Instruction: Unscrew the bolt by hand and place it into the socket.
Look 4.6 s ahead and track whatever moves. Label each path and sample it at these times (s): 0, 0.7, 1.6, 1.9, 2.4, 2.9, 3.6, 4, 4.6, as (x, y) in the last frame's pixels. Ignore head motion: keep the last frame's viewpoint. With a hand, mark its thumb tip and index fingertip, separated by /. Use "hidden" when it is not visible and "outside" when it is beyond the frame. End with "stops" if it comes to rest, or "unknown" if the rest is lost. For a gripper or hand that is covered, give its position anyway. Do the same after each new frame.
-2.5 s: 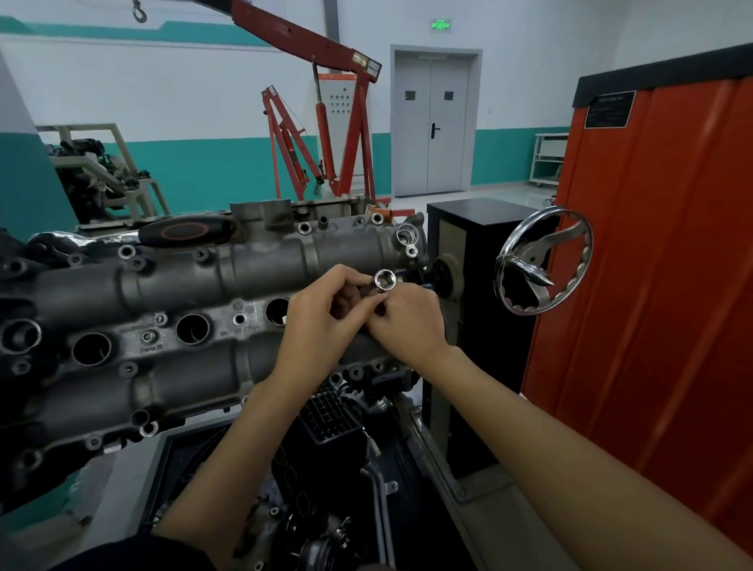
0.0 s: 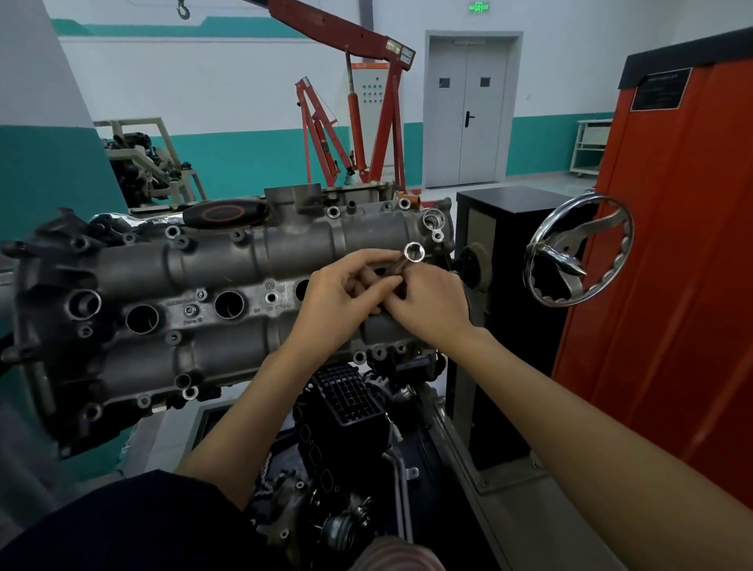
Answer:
left hand: (398, 279)/(405, 258) (395, 280)/(400, 262) (392, 281)/(398, 261) (393, 279)/(399, 261) (395, 279)/(401, 253) (399, 280)/(407, 250) (393, 276)/(399, 246) (403, 277)/(382, 276) (405, 278)/(396, 267)

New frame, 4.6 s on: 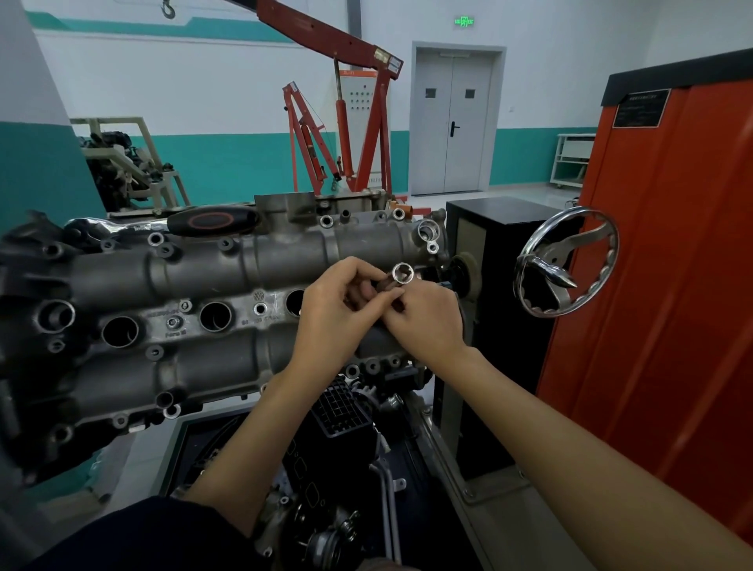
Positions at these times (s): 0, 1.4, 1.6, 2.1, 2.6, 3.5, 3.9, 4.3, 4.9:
right hand: (374, 292)/(375, 288) (376, 292)/(382, 284) (370, 293)/(376, 277) (368, 295)/(379, 273) (370, 291)/(380, 277) (375, 292)/(380, 288) (367, 293)/(379, 275) stops

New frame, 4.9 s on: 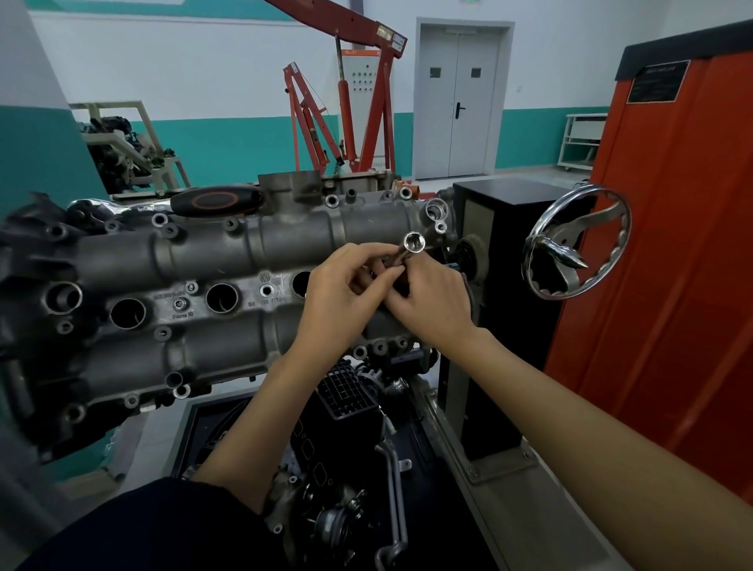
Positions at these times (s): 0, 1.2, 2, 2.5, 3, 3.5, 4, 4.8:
left hand: (400, 267)/(402, 246) (401, 265)/(390, 261) (402, 265)/(400, 255) (401, 267)/(400, 257) (401, 267)/(400, 260) (401, 269)/(402, 257) stops
right hand: (376, 273)/(389, 256) (374, 274)/(380, 274) (376, 276)/(390, 259) (374, 278)/(388, 262) (374, 280)/(388, 265) (375, 279)/(386, 258) (377, 276)/(389, 263) (381, 274)/(387, 266)

